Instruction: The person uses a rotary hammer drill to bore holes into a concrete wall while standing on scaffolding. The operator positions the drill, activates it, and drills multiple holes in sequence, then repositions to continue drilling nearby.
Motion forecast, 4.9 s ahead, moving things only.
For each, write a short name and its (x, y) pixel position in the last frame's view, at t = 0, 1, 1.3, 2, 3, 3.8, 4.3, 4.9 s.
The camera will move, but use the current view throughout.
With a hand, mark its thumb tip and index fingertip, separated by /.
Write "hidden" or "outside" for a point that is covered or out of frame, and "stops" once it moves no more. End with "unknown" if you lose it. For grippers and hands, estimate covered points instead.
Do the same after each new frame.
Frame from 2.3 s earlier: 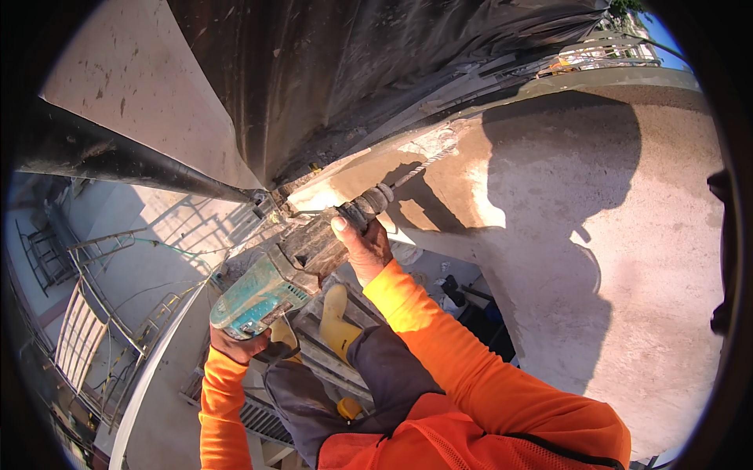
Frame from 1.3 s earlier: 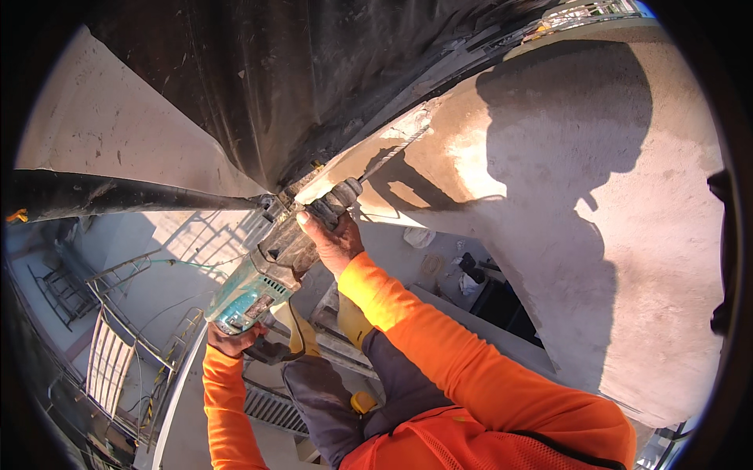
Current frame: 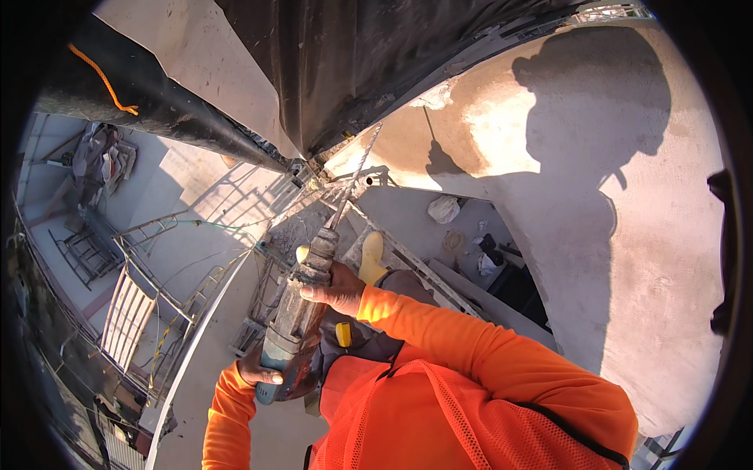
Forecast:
teal rotary hammer drill: (300, 305) (287, 323) (275, 331) (312, 320) (352, 331) (330, 309) (356, 284) (369, 262)
left hand: (281, 388)/(295, 347) (301, 400)/(284, 347) (295, 401)/(275, 353) (335, 395)/(302, 358) (374, 383)/(334, 355) (333, 383)/(302, 331) (331, 377)/(296, 327) (327, 320)/(332, 307)
right hand: (303, 289)/(293, 262) (507, 227)/(529, 199) (621, 176)/(641, 151) (473, 108)/(461, 78) (399, 68)/(396, 59) (337, 279)/(322, 267) (375, 244)/(358, 247) (388, 219)/(378, 220)

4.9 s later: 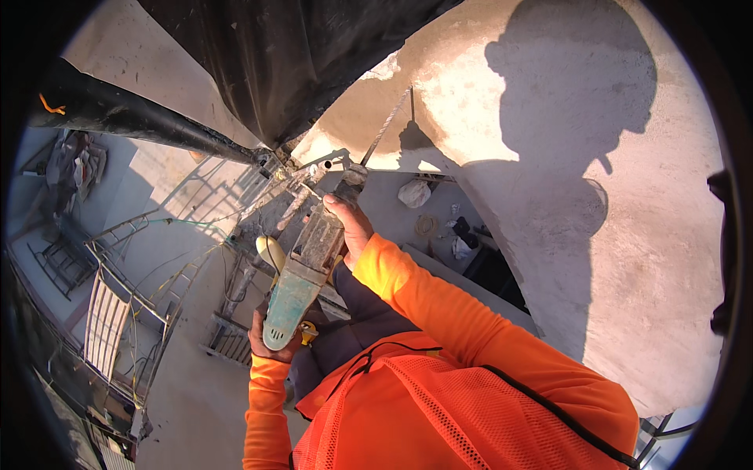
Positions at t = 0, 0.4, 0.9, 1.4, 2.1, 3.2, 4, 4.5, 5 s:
teal rotary hammer drill: (315, 247) (316, 248) (316, 243) (304, 240) (298, 241) (363, 303) (381, 297) (384, 301) (342, 287)
left hand: (278, 313)/(284, 299) (272, 320)/(278, 301) (308, 322)/(297, 300) (296, 320)/(283, 296) (284, 322)/(271, 299) (354, 377)/(326, 341) (380, 362)/(352, 334) (380, 362)/(352, 334) (312, 356)/(304, 333)
right hand: (329, 198)/(321, 200) (330, 198)/(324, 196) (330, 193)/(330, 188) (305, 216)/(332, 190) (297, 209)/(328, 188) (387, 257)/(378, 257) (403, 248)/(384, 250) (404, 255)/(387, 259) (369, 250)/(352, 261)

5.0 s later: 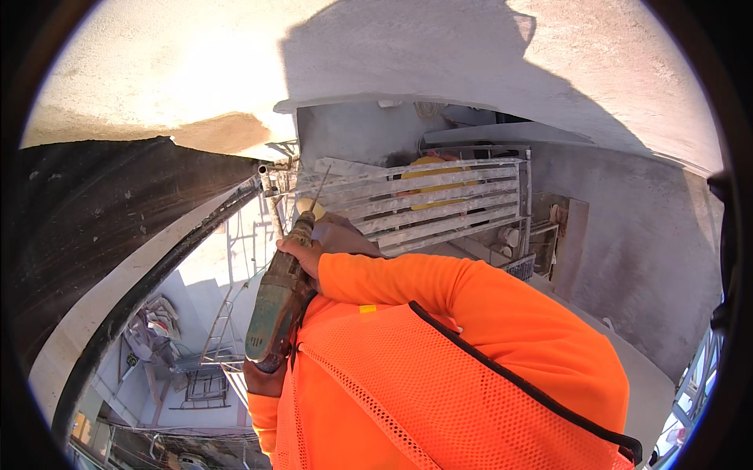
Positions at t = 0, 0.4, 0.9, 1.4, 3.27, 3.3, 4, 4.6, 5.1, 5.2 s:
teal rotary hammer drill: (282, 286) (281, 284) (250, 316) (226, 308) (232, 275) (232, 274) (233, 276) (232, 275) (224, 276) (224, 275)
left hand: (284, 354)/(271, 341) (284, 346)/(266, 333) (276, 370)/(256, 361) (258, 361)/(243, 347) (267, 321)/(252, 309) (266, 321)/(252, 309) (264, 316)/(253, 305) (266, 315)/(252, 304) (254, 319)/(243, 307) (253, 318)/(243, 306)
right hand: (279, 242)/(299, 245) (282, 236)/(292, 241) (232, 272)/(241, 275) (196, 274)/(213, 252) (203, 250)/(222, 215) (202, 250)/(222, 215) (203, 253)/(218, 221) (202, 253)/(216, 223) (196, 249)/(211, 221) (196, 248)/(211, 220)

